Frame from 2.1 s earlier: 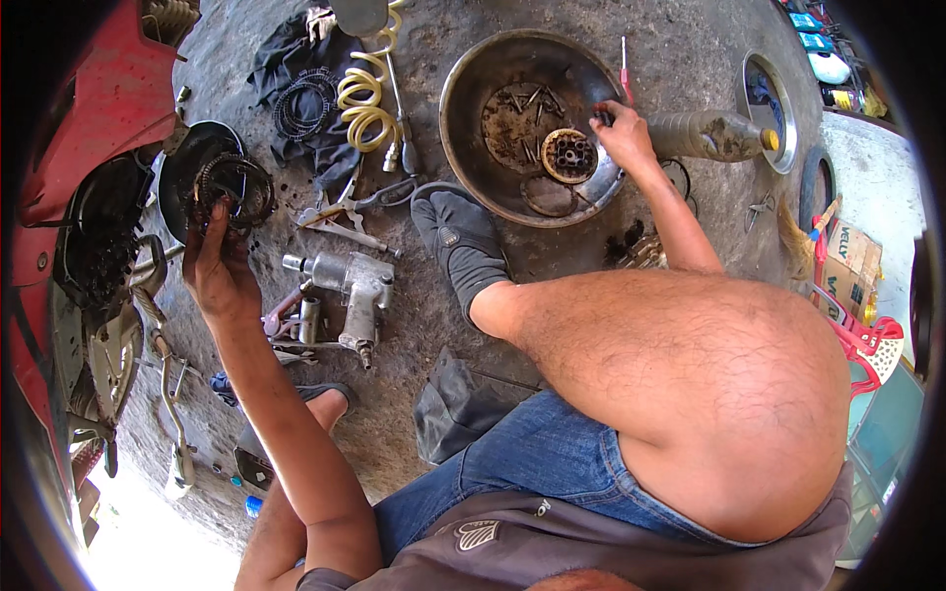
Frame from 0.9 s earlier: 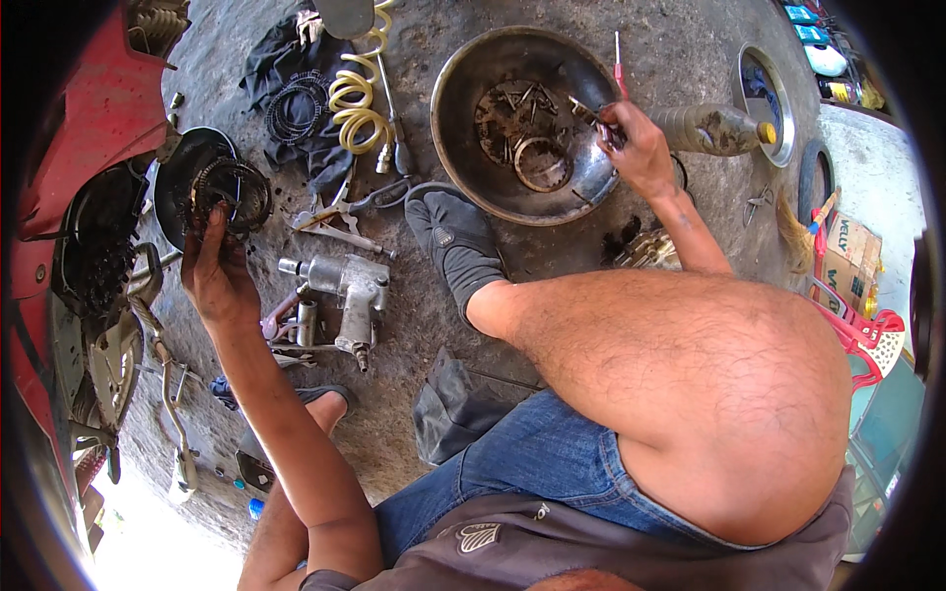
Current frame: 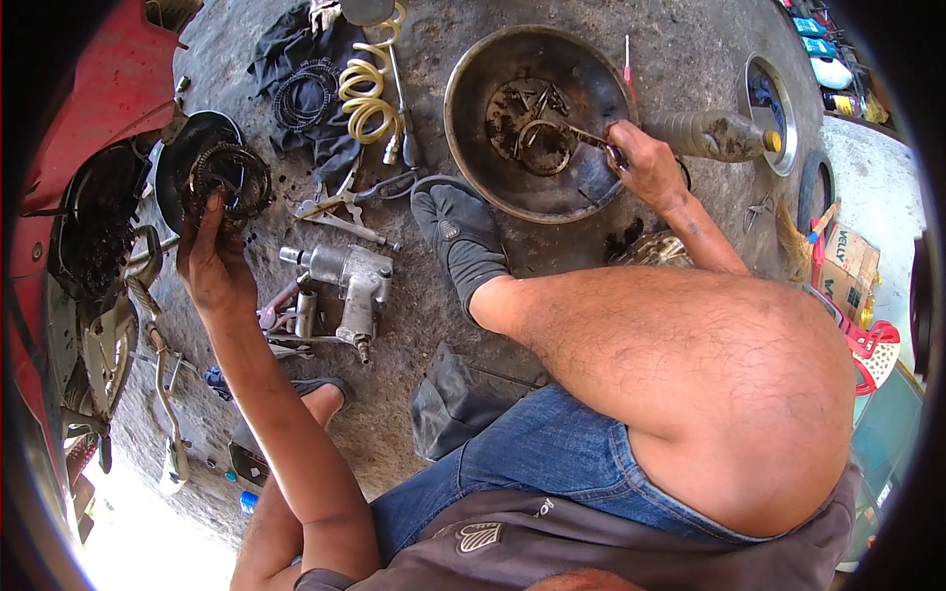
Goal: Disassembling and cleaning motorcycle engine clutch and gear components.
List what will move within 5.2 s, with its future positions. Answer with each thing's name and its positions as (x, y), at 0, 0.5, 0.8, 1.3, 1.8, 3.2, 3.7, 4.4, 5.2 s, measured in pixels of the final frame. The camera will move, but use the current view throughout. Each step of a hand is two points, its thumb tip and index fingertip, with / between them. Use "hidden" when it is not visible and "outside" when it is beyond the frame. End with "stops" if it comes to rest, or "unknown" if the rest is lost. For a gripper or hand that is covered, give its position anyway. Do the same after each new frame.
round clutch pressure plate with holes: (591, 140) (596, 140) (618, 116) (614, 126) (579, 95) stops
steel basin: (540, 124) (540, 124) (540, 124) (540, 124) (546, 124) (599, 40) (562, 83) stops
stack of dark clutch plates: (231, 182) (231, 182) (231, 182) (229, 184) (223, 184) (205, 188) (199, 190) (197, 190) (190, 207)
left hand: (214, 201)/(201, 186) (213, 203)/(201, 189) (215, 202)/(203, 186) (211, 203)/(199, 189) (207, 207)/(195, 189) (180, 218)/(175, 201) (157, 216)/(177, 205) (173, 224)/(160, 194) (182, 249)/(149, 200)
right hand: (616, 153)/(616, 138) (633, 175)/(631, 169) (645, 128)/(654, 121) (633, 129)/(646, 127) (621, 151)/(636, 151) (652, 82)/(648, 88) (601, 123)/(594, 136) (529, 268)/(531, 261) (666, 221)/(664, 220)

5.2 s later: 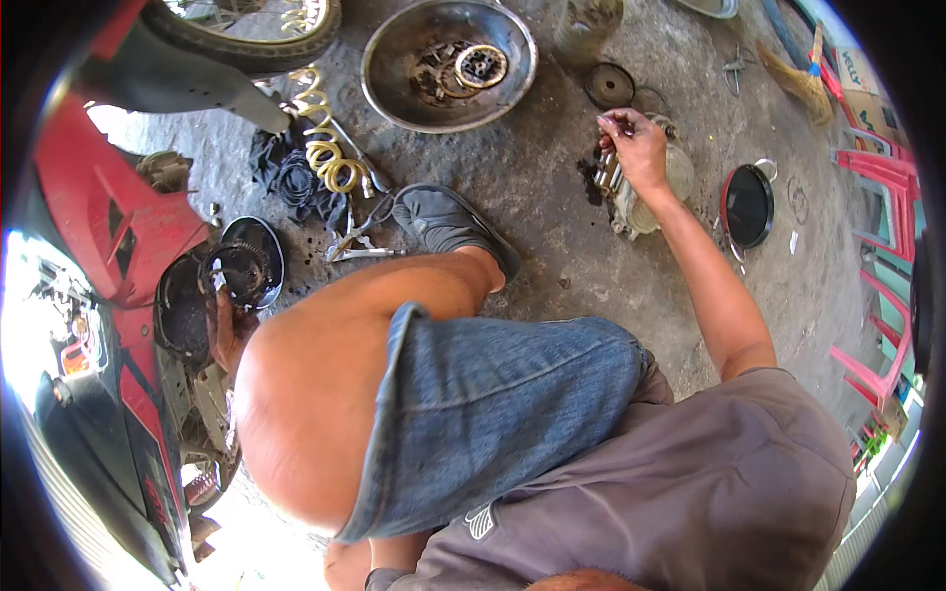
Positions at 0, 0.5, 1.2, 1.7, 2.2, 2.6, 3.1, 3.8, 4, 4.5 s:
stack of dark clutch plates: (236, 275) (199, 348) hidden hidden hidden (201, 371) (196, 323) (220, 244) (235, 182) (276, 125)
brass-coloured clutch friction ring: hidden hidden hidden hidden hidden hidden hidden (207, 290) (214, 278) (222, 252)
left hand: (239, 299)/(211, 279) (184, 315)/(171, 297) (188, 365)/(180, 335) (188, 379)/(183, 355) (187, 381)/(184, 358) (195, 368)/(187, 341) (200, 344)/(187, 311) (189, 316)/(198, 271) (189, 311)/(202, 258) (193, 291)/(207, 234)
right hand: (599, 121)/(600, 121) (598, 40)/(600, 31) (398, 170)/(392, 145) (318, 274)/(326, 265) (301, 256)/(316, 257) (295, 238)/(304, 248) (216, 229)/(241, 247) (228, 220)/(244, 216) (241, 157)/(255, 157) (286, 100)/(300, 99)

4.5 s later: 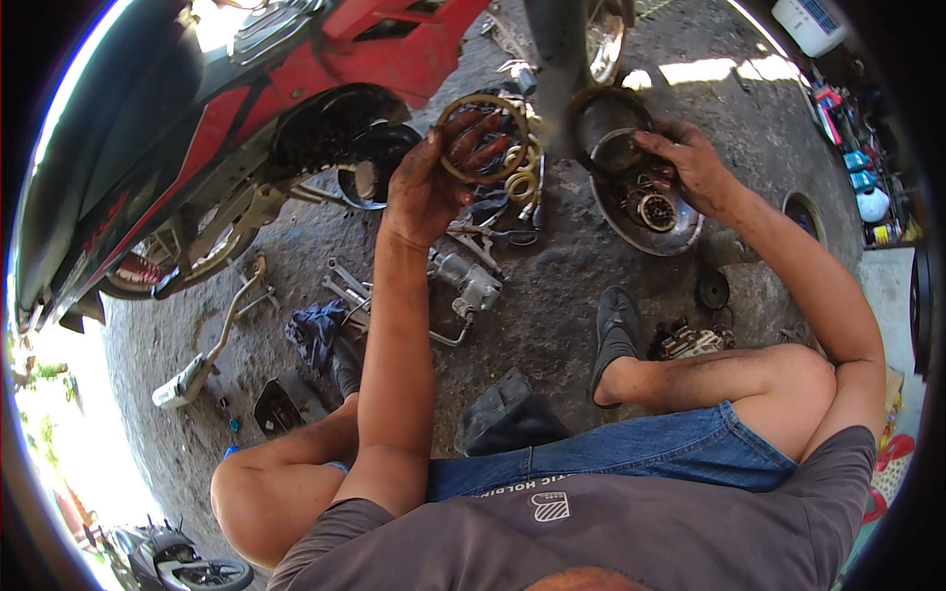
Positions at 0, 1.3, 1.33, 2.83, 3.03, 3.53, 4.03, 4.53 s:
stack of dark clutch plates: (610, 131) (658, 207) (657, 206) (641, 211) stops
brass-coloured clutch friction ring: (482, 139) (490, 140) (490, 139) (515, 157) (514, 158) (529, 165) (561, 178) (576, 190)
left hand: (430, 128)/(476, 113) (450, 126)/(482, 119) (448, 125)/(480, 117) (470, 137)/(512, 129) (473, 140)/(513, 130) (499, 143)/(536, 144) (535, 153)/(564, 148) (552, 177)/(577, 173)
right hand: (641, 134)/(636, 139) (664, 209)/(677, 216) (663, 210)/(676, 217) (572, 108)/(569, 102) (546, 140)/(539, 138) (536, 172)/(523, 164) (568, 187)/(552, 175) (597, 215)/(568, 199)

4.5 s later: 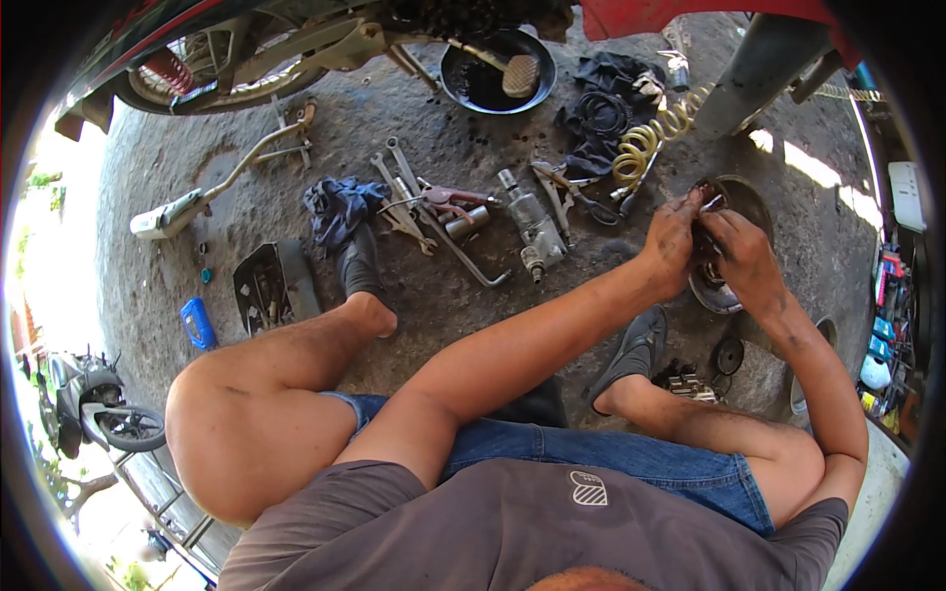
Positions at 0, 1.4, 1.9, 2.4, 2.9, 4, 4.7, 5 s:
brass-coloured clutch friction ring: (709, 214) (689, 164) (694, 162) (695, 163) (714, 158) (741, 157) (790, 206) (750, 255)
left hand: (695, 188)/(715, 199) (675, 144)/(698, 147) (682, 143)/(706, 147) (679, 145)/(702, 144) (667, 124)/(702, 126) (684, 128)/(702, 146) (672, 91)/(666, 94) (664, 105)/(657, 102)
right hand: (714, 247)/(703, 219) (705, 203)/(704, 182) (707, 200)/(706, 182) (702, 203)/(702, 184) (764, 160)/(754, 173) (756, 158)/(752, 173) (805, 218)/(796, 220) (763, 267)/(755, 269)

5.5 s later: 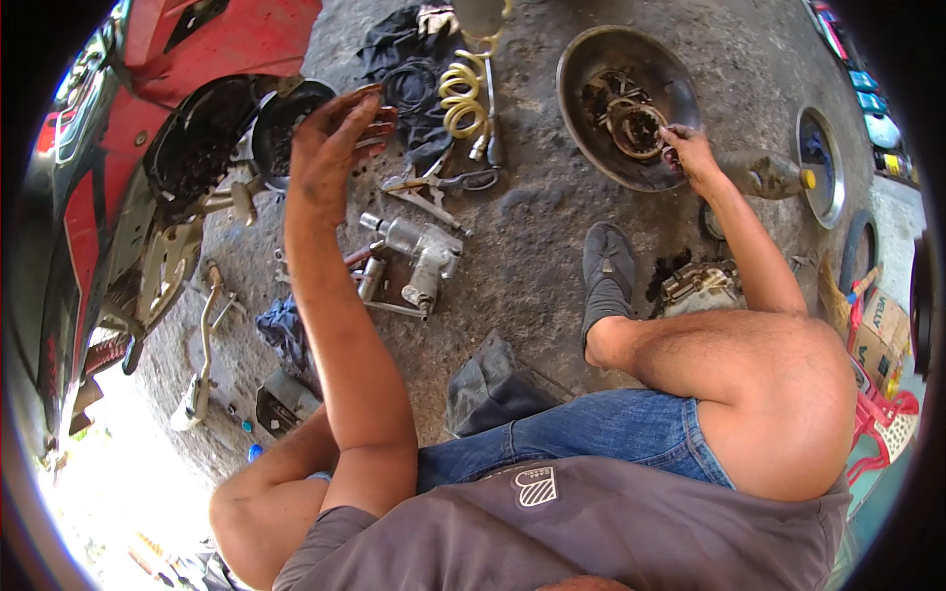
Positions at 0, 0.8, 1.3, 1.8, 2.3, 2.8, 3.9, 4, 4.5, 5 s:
blue rag: (282, 328) (282, 328) (285, 323) (282, 324) (196, 427) (229, 373) (233, 327) (237, 339) (257, 372) (312, 362)
left hand: (370, 101)/(380, 94) (336, 285)/(325, 274) (279, 332)/(270, 334) (279, 334)/(269, 330) (190, 444)/(180, 418) (207, 390)/(209, 365) (226, 367)/(228, 344) (230, 367)/(232, 345) (252, 383)/(251, 368) (293, 379)/(296, 367)
right hand: (661, 129)/(657, 135) (672, 94)/(677, 93) (502, 205)/(497, 189) (307, 327)/(307, 309) (240, 332)/(247, 316) (231, 413)/(218, 375) (224, 363)/(239, 351) (222, 383)/(226, 359) (269, 391)/(275, 374) (354, 285)/(343, 265)

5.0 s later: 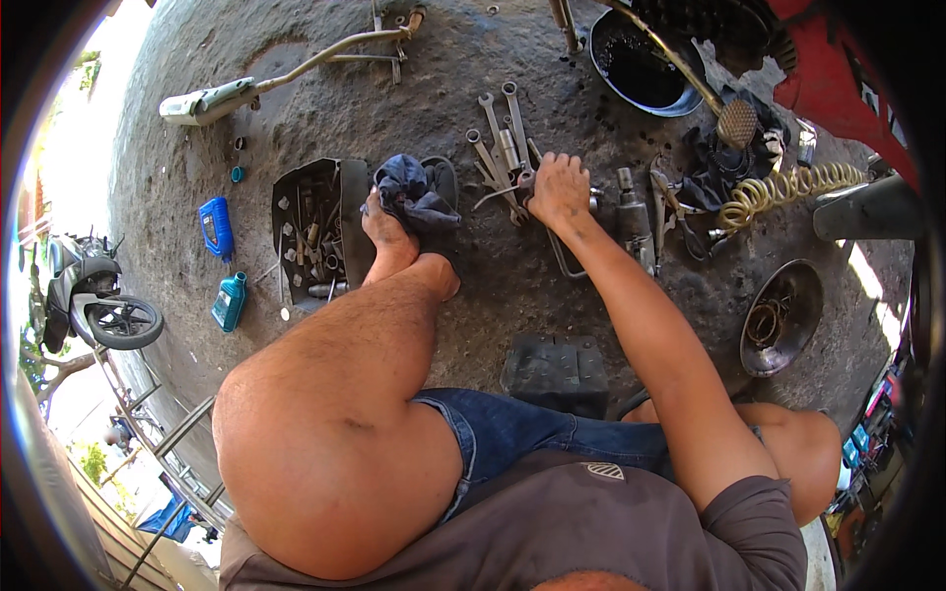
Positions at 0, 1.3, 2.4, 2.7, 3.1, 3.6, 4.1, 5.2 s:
blue rag: (414, 195) (413, 193) (414, 193) (415, 193) (423, 146) outside (708, 50) (727, 89)
left hand: (374, 188)/(390, 182) (374, 186)/(388, 184) (375, 186)/(387, 185) (376, 185)/(387, 185) (427, 155)/(420, 128) (588, 31)/outside (691, 89)/(720, 53) (730, 119)/(747, 93)
right hand: (538, 188)/(550, 166) (504, 166)/(512, 160) (515, 190)/(517, 193) (518, 200)/(519, 196) (465, 133)/(461, 126) outside (723, 85)/(700, 78) (756, 131)/(739, 113)

